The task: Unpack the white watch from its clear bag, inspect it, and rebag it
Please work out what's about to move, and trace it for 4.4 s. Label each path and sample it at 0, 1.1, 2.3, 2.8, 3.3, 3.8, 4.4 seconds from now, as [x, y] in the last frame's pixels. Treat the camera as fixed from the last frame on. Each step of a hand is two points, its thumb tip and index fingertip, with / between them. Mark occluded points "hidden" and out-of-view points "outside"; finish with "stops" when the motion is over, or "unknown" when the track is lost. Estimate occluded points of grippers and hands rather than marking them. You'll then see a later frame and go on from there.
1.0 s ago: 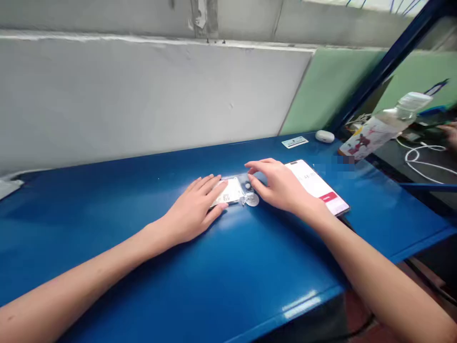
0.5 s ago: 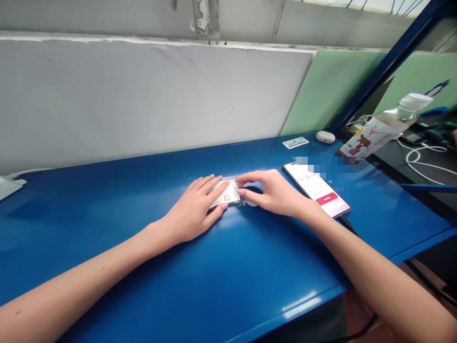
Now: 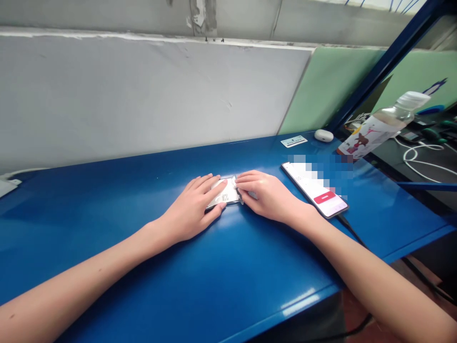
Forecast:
clear plastic bag with white card: [227, 191] [225, 191] [228, 191] [230, 194] [230, 187] [235, 203] [232, 200]
white wristwatch: hidden hidden hidden hidden [234, 182] [233, 194] [232, 194]
left hand: [225, 205]/[228, 184] [224, 203]/[230, 183] [226, 205]/[227, 180] [230, 207]/[225, 184] [217, 205]/[229, 173] [231, 216]/[226, 174] [228, 206]/[223, 173]
right hand: [240, 191]/[234, 196] [241, 206]/[230, 190] [243, 188]/[233, 183] [251, 183]/[236, 177] [249, 174]/[246, 176] [243, 179]/[235, 174] unknown

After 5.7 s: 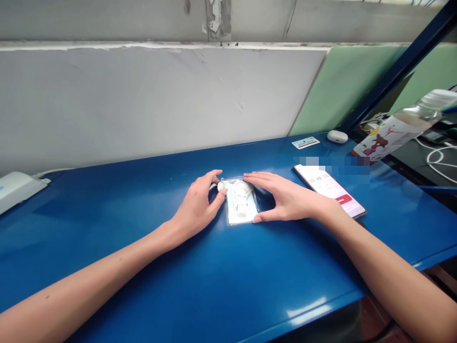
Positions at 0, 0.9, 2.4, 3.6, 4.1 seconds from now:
clear plastic bag with white card: [241, 203] [240, 203] [238, 199] [238, 200] [236, 195]
left hand: [224, 189]/[224, 173] [219, 194]/[225, 198] [238, 224]/[228, 180] [238, 223]/[230, 180] [225, 199]/[224, 177]
right hand: [256, 224]/[241, 180] [255, 222]/[241, 178] [254, 219]/[247, 172] [253, 219]/[245, 176] [253, 194]/[248, 177]

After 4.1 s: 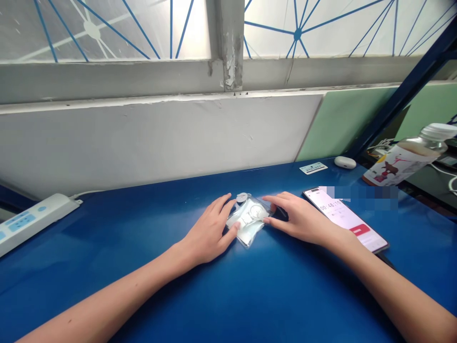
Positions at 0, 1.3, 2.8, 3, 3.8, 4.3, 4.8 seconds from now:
left hand: [238, 223]/[237, 201] [246, 237]/[236, 205] [247, 235]/[238, 209] stops
right hand: [266, 220]/[260, 202] [271, 236]/[259, 202] [267, 235]/[260, 203] [266, 234]/[259, 203] [268, 216]/[251, 205] [273, 210]/[256, 206] [269, 216]/[259, 209]

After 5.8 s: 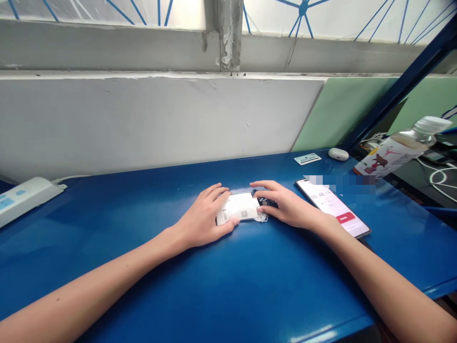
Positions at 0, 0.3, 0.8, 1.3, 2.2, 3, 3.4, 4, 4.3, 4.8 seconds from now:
clear plastic bag with white card: [241, 207] [240, 205] [239, 206] [239, 205] [240, 206] [227, 206] stops
white wristwatch: hidden [260, 201] [262, 202] [264, 200] [262, 181] [258, 174] [242, 187] [239, 187] [241, 186] [246, 184]
left hand: [236, 221]/[232, 197] [235, 219]/[232, 195] [232, 218]/[230, 195] [233, 217]/[230, 194] [235, 219]/[228, 183] [243, 209]/[252, 217] [255, 212]/[262, 223] [254, 211]/[263, 228] [254, 213]/[263, 232] [260, 217]/[263, 227]
right hand: [258, 209]/[252, 203] [263, 205]/[258, 201] [271, 204]/[266, 197] [261, 209]/[253, 197] [273, 184]/[267, 178] [238, 185]/[249, 173] [240, 175]/[226, 178] [238, 180]/[221, 183] [239, 179]/[223, 183] [251, 166]/[229, 177]

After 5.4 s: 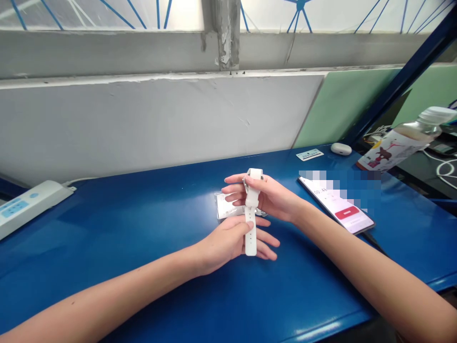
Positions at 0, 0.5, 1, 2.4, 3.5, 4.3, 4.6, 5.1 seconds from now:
white wristwatch: [253, 189] [262, 184] [260, 189] [229, 176] [231, 175] [233, 167] [232, 184] [242, 183]
left hand: [261, 219]/[269, 224] [273, 234]/[284, 231] [253, 194]/[259, 191] [242, 183]/[251, 195] [249, 187]/[258, 201] [237, 181]/[243, 184] [230, 189]/[236, 179] [244, 210]/[238, 181]
right hand: [244, 175]/[228, 181] [262, 155]/[243, 160] [255, 165]/[244, 171] [225, 153]/[212, 166] [223, 174]/[211, 154] [234, 144]/[217, 148] [242, 192]/[229, 179] [257, 191]/[243, 182]

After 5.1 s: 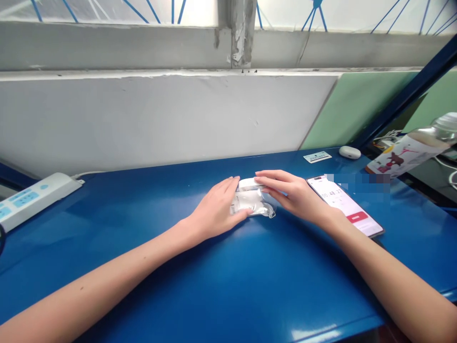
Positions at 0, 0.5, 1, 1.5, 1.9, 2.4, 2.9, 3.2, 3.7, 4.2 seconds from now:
clear plastic bag with white card: [249, 202] [243, 201] [241, 193] stops
white wristwatch: [251, 183] [262, 185] [263, 188] [256, 192] [256, 193] [254, 195] hidden hidden hidden hidden
left hand: [251, 210]/[245, 181] [243, 219]/[238, 193] [241, 205]/[237, 188] [241, 208]/[235, 183] [241, 208]/[235, 183] [241, 207]/[235, 182] [241, 205]/[238, 182] stops
right hand: [265, 191]/[251, 182] [273, 189]/[261, 184] [270, 193]/[259, 187] [265, 195]/[250, 186] [266, 192]/[261, 190] [260, 193]/[256, 191] [260, 196]/[255, 196] [260, 199]/[247, 194] [265, 190]/[261, 183] [259, 194]/[251, 189]

